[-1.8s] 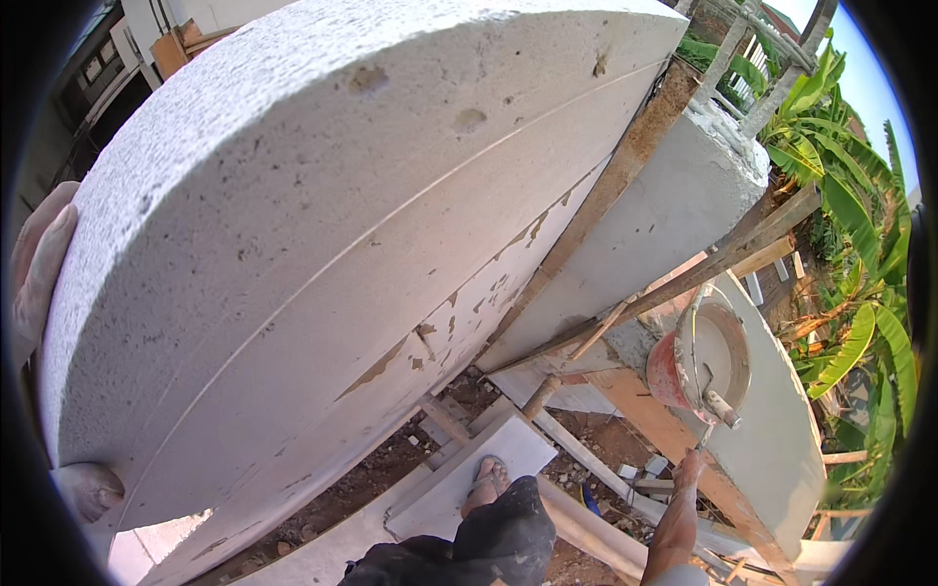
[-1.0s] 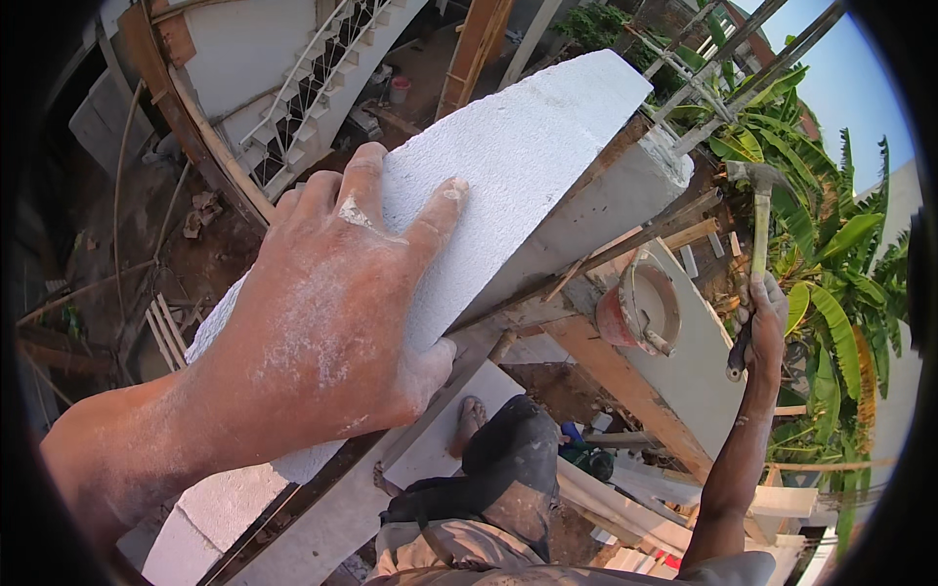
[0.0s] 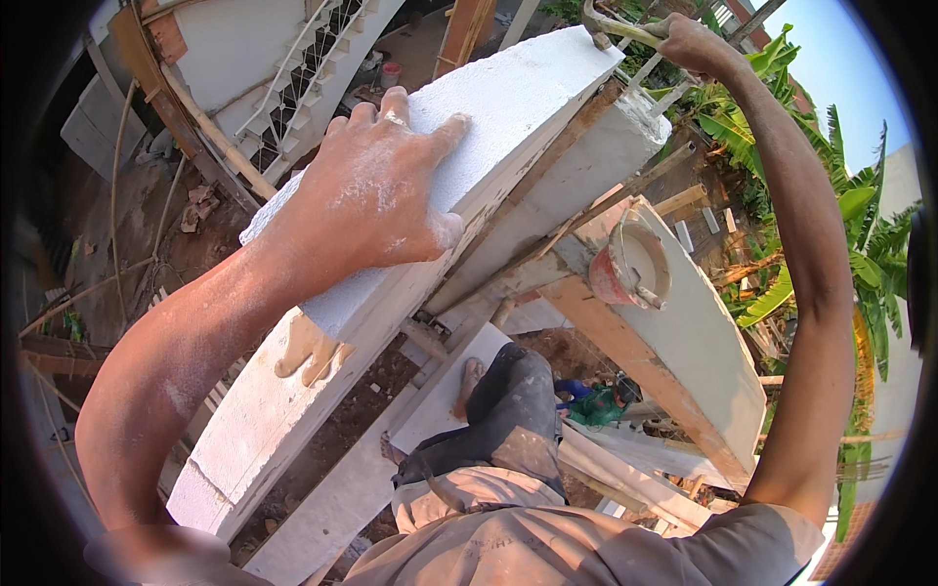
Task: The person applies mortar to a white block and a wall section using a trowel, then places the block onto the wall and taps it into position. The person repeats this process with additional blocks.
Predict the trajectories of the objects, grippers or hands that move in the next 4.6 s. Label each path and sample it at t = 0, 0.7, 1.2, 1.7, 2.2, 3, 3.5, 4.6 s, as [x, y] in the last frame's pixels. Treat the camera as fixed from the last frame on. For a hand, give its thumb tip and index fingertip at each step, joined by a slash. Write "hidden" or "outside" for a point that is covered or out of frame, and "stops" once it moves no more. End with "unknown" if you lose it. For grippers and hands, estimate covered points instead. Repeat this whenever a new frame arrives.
claw hammer with yellow and black handle: [639, 34] [646, 45] [510, 1] [511, 7] outside [610, 175] [606, 171] outside
left hand: [444, 230]/[447, 120] [522, 167]/[475, 74] [498, 160]/[481, 77] [495, 165]/[485, 78] [521, 164]/[485, 76] [586, 81]/[543, 32] [594, 81]/[550, 35] [556, 142]/[491, 67]
right hand: [669, 46]/[642, 28] [680, 56]/[664, 37] outside [530, 4]/[514, 2] outside [603, 172]/[579, 178] [597, 165]/[577, 174] outside

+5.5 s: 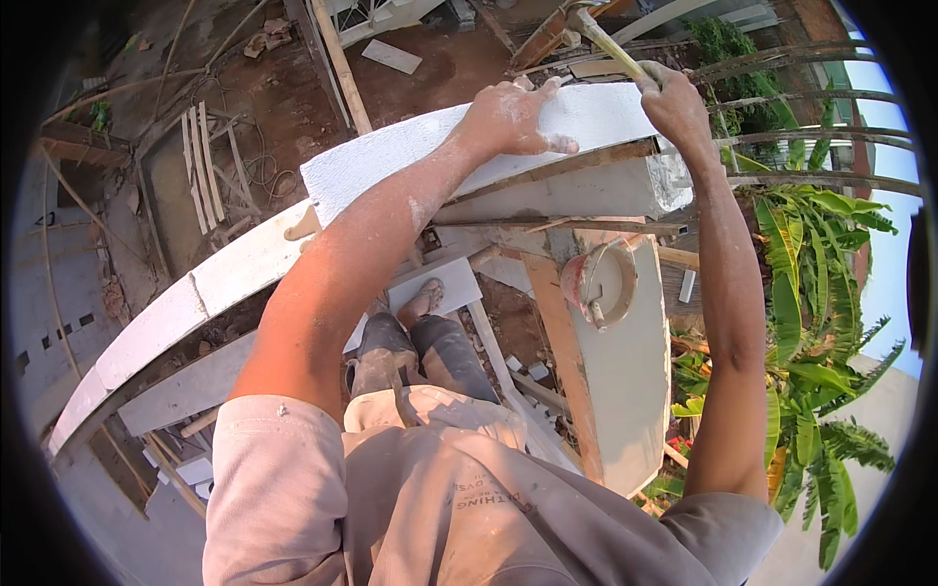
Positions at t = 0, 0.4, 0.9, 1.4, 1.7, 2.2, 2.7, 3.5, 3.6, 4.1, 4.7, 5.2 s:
claw hammer with yellow and black handle: [627, 63] [558, 121] [298, 195] [139, 358] [53, 415] [431, 272] [261, 97] [195, 263] [174, 235] [222, 218] [571, 152] [586, 125]
left hand: [566, 149]/[537, 83] [380, 171]/[342, 157] [388, 168]/[350, 160] [385, 165]/[351, 163] [387, 163]/[348, 164] [378, 164]/[349, 160] [437, 163]/[418, 125] [477, 161]/[455, 126] [476, 162]/[453, 125] [455, 168]/[440, 127] [411, 156]/[416, 123] [399, 157]/[404, 126]
right hand: [644, 81]/[641, 71] [619, 107]/[609, 93] [556, 135]/[552, 115] [558, 222]/[557, 224] [530, 229]/[536, 230] [488, 253]/[504, 250] [372, 90]/[378, 63] [236, 202]/[237, 200] [187, 218]/[182, 210] [492, 104]/[516, 88] [533, 130]/[529, 105] [475, 117]/[486, 93]

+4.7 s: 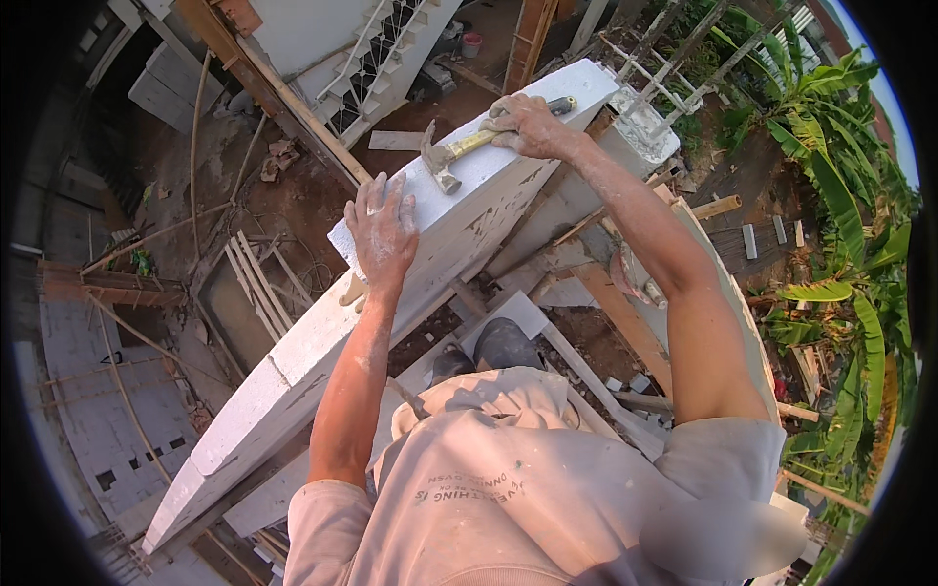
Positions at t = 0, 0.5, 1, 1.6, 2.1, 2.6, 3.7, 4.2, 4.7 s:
claw hammer with yellow and black handle: [481, 139] [509, 121] [498, 129] [484, 136] [456, 146] [547, 308] [489, 339] stops
red mortar bucket: [623, 272] [623, 272] [623, 272] [623, 272] [623, 272] [623, 272] [623, 272] [650, 263] [647, 261]
left hand: [405, 201]/[400, 177] [398, 206]/[394, 183] [358, 202]/[346, 191] [361, 211]/[349, 212] [356, 207]/[353, 188] [375, 183]/[380, 163] [344, 199]/[346, 181] [351, 202]/[359, 196] [345, 209]/[348, 204]
right hand: [496, 145]/[486, 129] [440, 154]/[443, 135] [463, 162]/[449, 146] [473, 155]/[464, 146] [475, 145]/[468, 138] [559, 274]/[556, 273] [511, 320]/[521, 319] [627, 240]/[638, 243] [684, 238]/[678, 244]

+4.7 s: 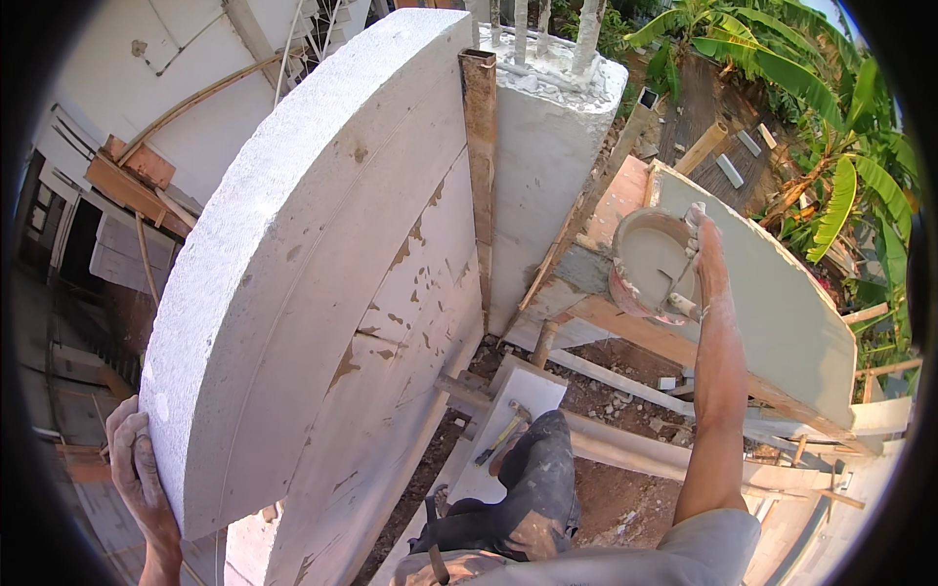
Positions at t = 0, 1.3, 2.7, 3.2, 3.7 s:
red mortar bucket: [657, 267] [472, 518] [481, 507] stops
mortar-covered trowel: [679, 300] [679, 300] [679, 300] [503, 499] [501, 513]
right hand: [693, 210]/[688, 222] [511, 514]/[513, 530] [464, 532]/[472, 527] [503, 515]/[513, 501] [496, 533]/[506, 531]

